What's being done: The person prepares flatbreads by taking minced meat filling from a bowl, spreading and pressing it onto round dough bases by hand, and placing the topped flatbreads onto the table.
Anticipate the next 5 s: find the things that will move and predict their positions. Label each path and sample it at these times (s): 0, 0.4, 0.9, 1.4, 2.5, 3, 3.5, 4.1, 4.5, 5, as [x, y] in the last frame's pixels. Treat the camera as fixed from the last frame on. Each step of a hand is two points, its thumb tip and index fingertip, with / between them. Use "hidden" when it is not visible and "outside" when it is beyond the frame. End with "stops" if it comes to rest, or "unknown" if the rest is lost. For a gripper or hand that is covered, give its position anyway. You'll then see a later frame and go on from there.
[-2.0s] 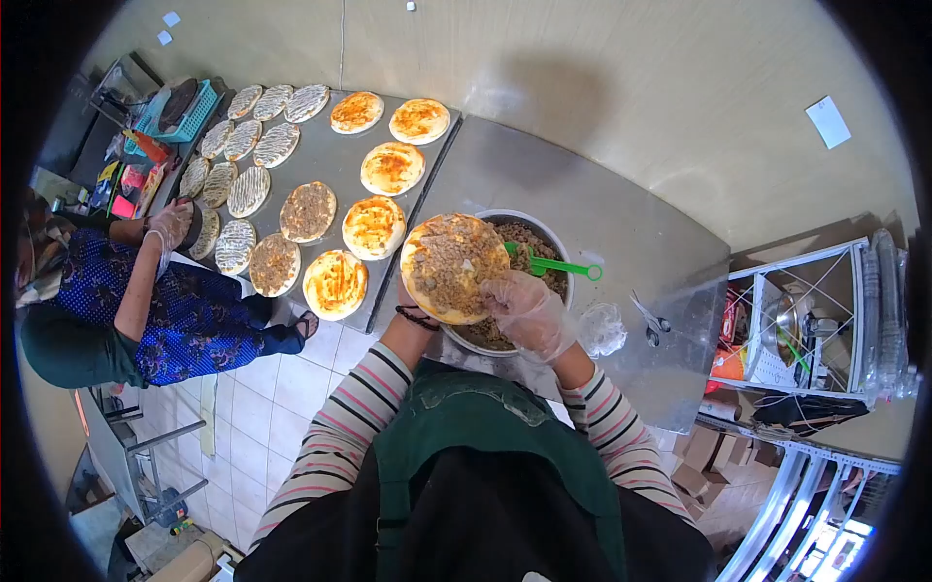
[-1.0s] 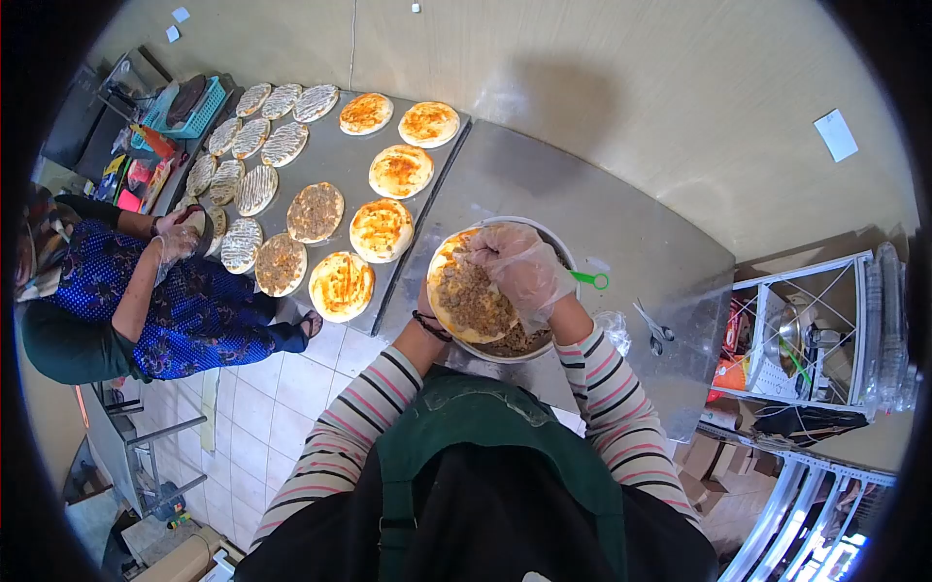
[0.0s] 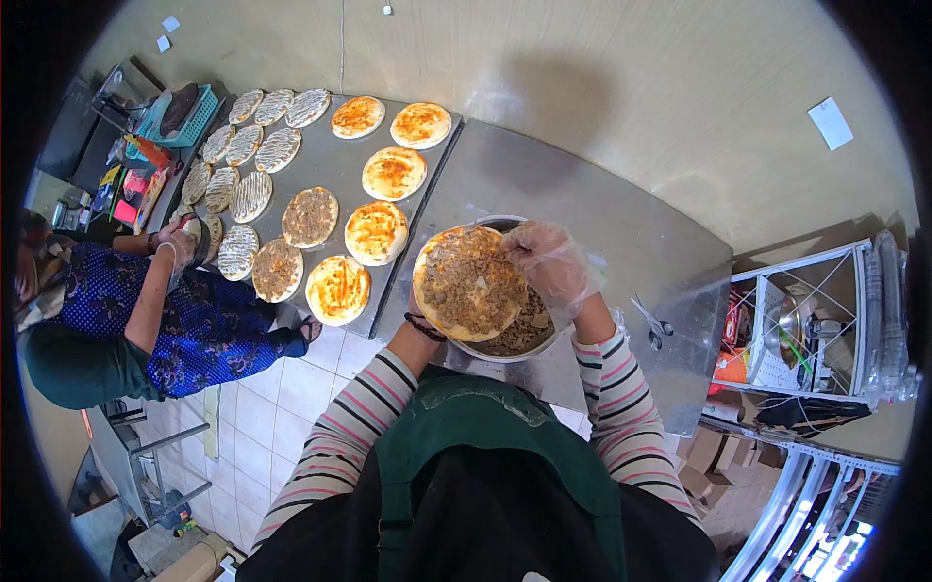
round flatbread with minced meat: [469, 282] [465, 274] [441, 264] [312, 177] [319, 158] stops
left hand: [432, 255]/[459, 244] [427, 252]/[452, 241] [398, 244]/[419, 231] [294, 167]/[310, 159] [335, 123]/[331, 121] unknown
right hand: [514, 250]/[508, 244] [491, 292]/[490, 282] [516, 263]/[518, 244] [470, 290]/[474, 262] [488, 288]/[491, 287] [512, 327]/[531, 313] [484, 237]/[495, 230] [500, 233]/[513, 232] [472, 324]/[479, 316] [491, 321]/[497, 321]

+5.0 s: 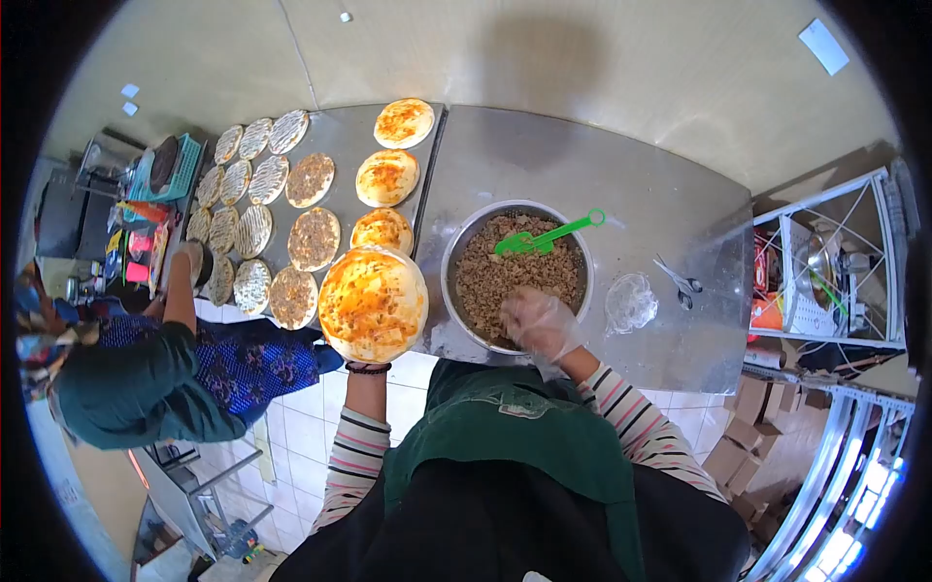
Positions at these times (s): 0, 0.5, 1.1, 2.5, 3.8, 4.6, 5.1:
round sauced flatbread: hidden [376, 319] [400, 309] [501, 270] [493, 267] [495, 276] [502, 281]
right hand: [508, 312]/[515, 311] [503, 302]/[506, 295] [540, 308]/[539, 278] [526, 260]/[521, 251] [505, 298]/[497, 291] [495, 255]/[493, 245] [511, 236]/[509, 228]

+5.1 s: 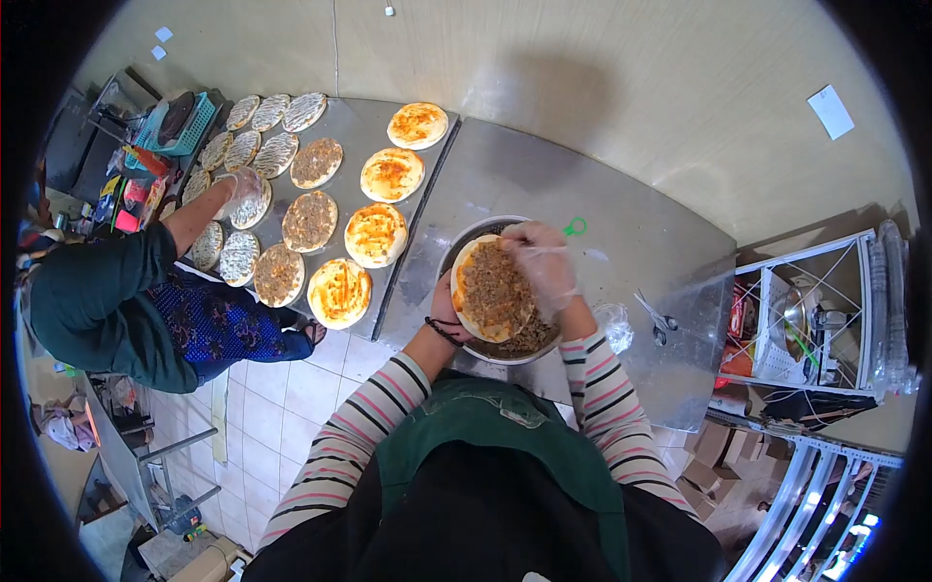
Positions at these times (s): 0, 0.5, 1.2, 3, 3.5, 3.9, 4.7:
round sauced flatbread: [492, 288] [486, 279] [478, 264] [466, 279] stops
left hand: [459, 263]/[491, 253] [449, 254]/[482, 245] [433, 244]/[467, 232] [424, 262]/[457, 246] [428, 254]/[460, 240] stops
right hand: [508, 247]/[507, 239] [509, 259]/[507, 252] [512, 309]/[509, 301] [518, 288]/[509, 274] [506, 313]/[504, 302] [494, 305]/[491, 296] [516, 264]/[515, 256]

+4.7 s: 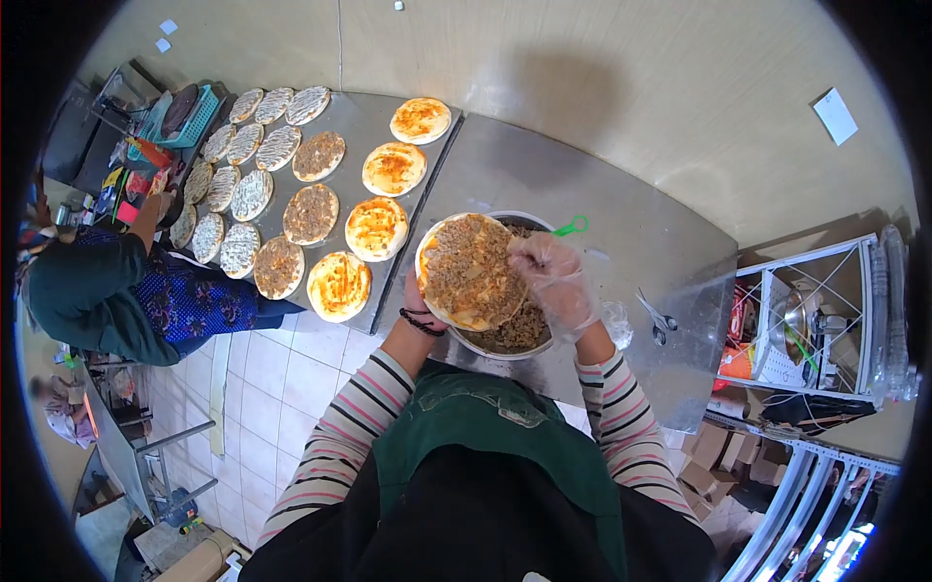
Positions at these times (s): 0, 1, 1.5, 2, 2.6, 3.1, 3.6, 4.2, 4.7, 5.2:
round sauced flatbread: [472, 271] [474, 264] [472, 267] [333, 156] [358, 112] stops
green plastic scoop: [564, 230] [564, 230] [564, 230] [564, 230] [564, 230] [564, 230] [564, 230] [534, 245] [550, 260] [550, 260]
left hand: [426, 249]/[462, 235] [427, 239]/[464, 226] [431, 241]/[469, 230] [312, 161]/[332, 145] [335, 112]/[350, 105] [373, 122]/[381, 135] [379, 117]/[393, 137] unknown
right hand: [517, 259]/[516, 251] [533, 268]/[534, 259] [524, 262]/[522, 254] [476, 273]/[490, 236] [475, 298]/[494, 273] [486, 322]/[495, 316] [492, 238]/[512, 230] [466, 274]/[478, 264] [506, 313]/[512, 294] [556, 311]/[563, 296]

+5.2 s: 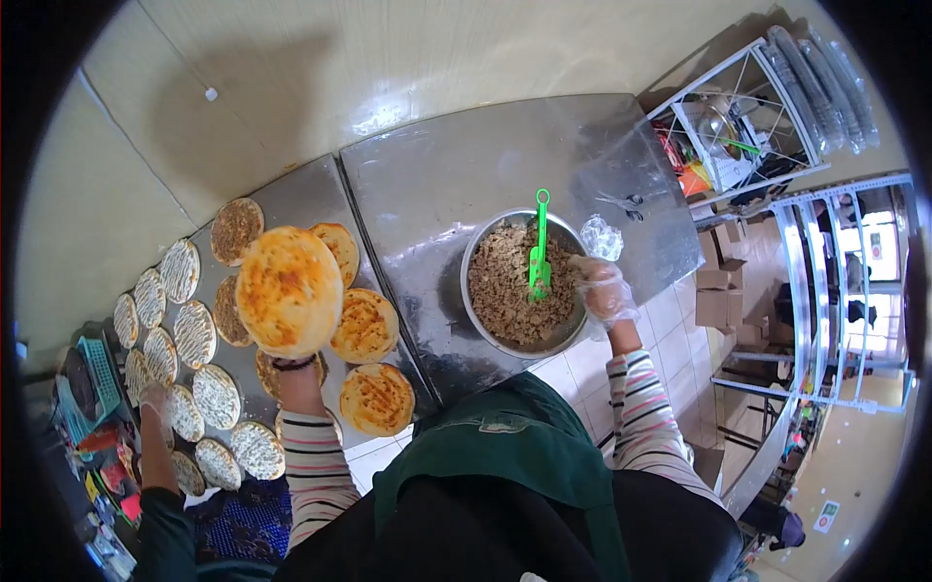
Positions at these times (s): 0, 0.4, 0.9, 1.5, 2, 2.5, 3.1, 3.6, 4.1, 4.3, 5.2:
round sauced flatbread: hidden hidden [487, 347] [551, 308] [544, 296] [535, 291] [517, 304] [521, 295] [528, 293] [531, 297] [545, 304]
right hand: [577, 274]/[572, 258] [562, 317]/[564, 300] [547, 294]/[542, 287] [561, 288]/[547, 278] [557, 282]/[549, 275] [574, 315]/[565, 311] [550, 299]/[549, 286] [569, 297]/[557, 297] [558, 270]/[553, 266] [552, 265]/[544, 262] [534, 281]/[529, 274]

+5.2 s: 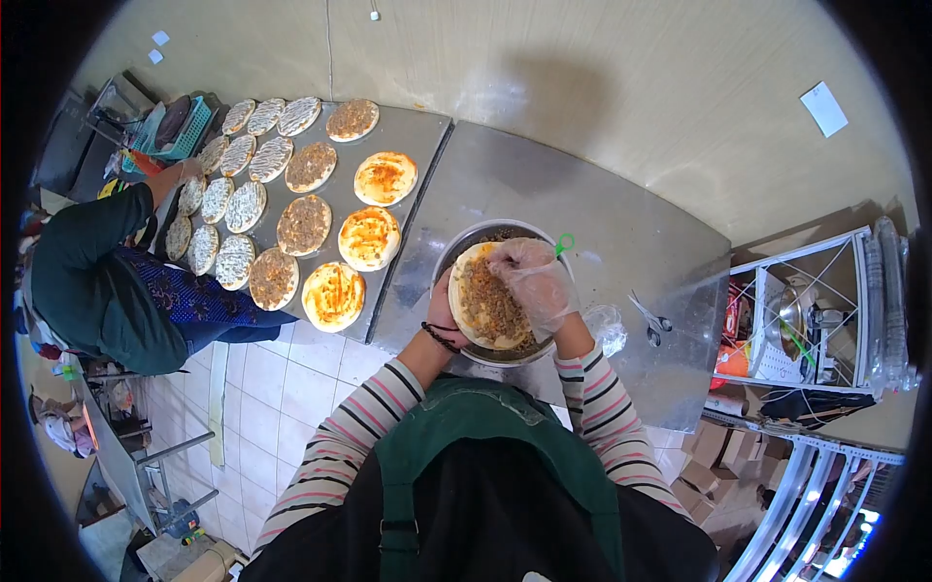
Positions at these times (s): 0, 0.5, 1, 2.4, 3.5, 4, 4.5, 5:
round sauced flatbread: [491, 295] [468, 287] [483, 310] [475, 304] [479, 279] [476, 279] [474, 275] hidden
left hand: [457, 263]/[492, 254] [426, 262]/[460, 252] [448, 277]/[481, 273] [437, 273]/[471, 267] [436, 251]/[475, 238] stops
right hand: [491, 264]/[493, 260] [523, 331]/[526, 328] [514, 275]/[511, 270] [531, 288]/[516, 275] [479, 312]/[480, 304] [495, 298]/[493, 290] [505, 321]/[499, 313] [530, 277]/[528, 270]

